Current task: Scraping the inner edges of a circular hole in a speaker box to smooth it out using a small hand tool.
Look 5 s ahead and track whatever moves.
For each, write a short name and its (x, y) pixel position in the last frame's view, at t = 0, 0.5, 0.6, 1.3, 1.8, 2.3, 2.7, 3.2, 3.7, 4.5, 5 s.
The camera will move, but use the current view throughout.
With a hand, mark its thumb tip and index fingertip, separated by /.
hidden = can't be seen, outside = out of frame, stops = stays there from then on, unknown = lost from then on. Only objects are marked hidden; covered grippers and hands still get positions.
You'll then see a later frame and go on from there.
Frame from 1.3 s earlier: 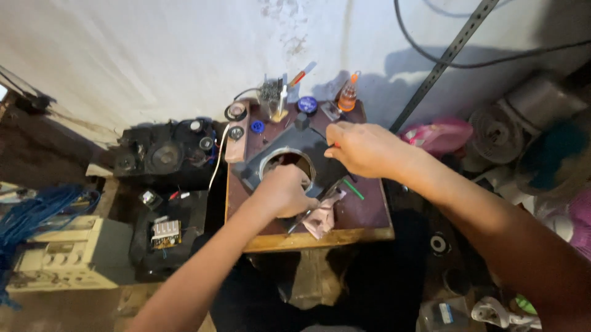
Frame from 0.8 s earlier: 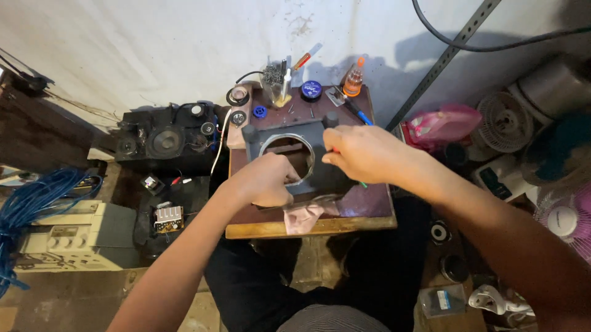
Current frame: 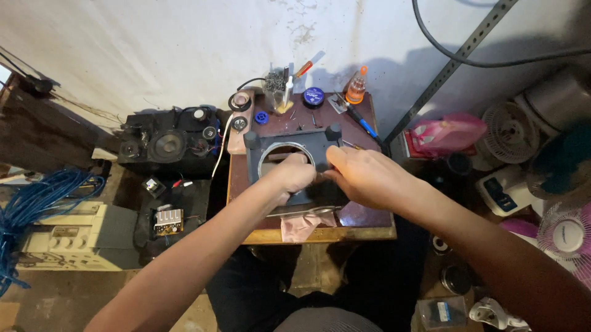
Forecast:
small red-handled screwdriver: (349, 153) (340, 152) (338, 150) (339, 152) (336, 156) (337, 161) (337, 161) (337, 160) (338, 162) stops
left hand: (321, 178)/(318, 171) (323, 179)/(315, 160) (322, 176)/(312, 162) (320, 177)/(310, 161) (327, 174)/(316, 165) (328, 171)/(307, 162) (327, 173)/(306, 163) (320, 163)/(308, 158) (318, 141)/(300, 151) (330, 130)/(316, 146) (320, 136)/(313, 148)

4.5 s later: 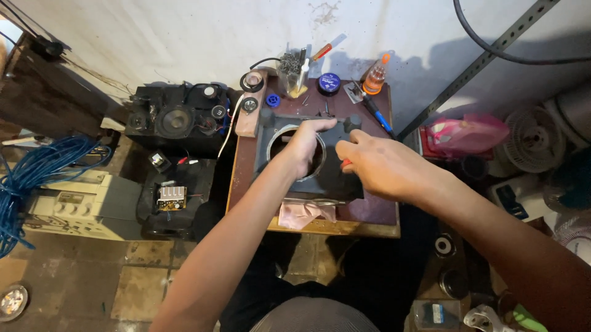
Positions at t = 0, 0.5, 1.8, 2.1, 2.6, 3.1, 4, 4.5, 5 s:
left hand: (343, 119)/(326, 136) (331, 125)/(323, 137) (308, 142)/(304, 161) (312, 140)/(303, 156) (312, 143)/(307, 156) (314, 146)/(311, 150) (312, 145)/(310, 148) (312, 145)/(310, 148) (310, 148)/(299, 157)
right hand: (342, 168)/(347, 162) (343, 166)/(347, 158) (347, 166)/(355, 160) (349, 161)/(353, 164) (340, 167)/(351, 164) (328, 177)/(350, 161) (337, 168)/(340, 169) (340, 170)/(340, 170) (343, 167)/(342, 164)

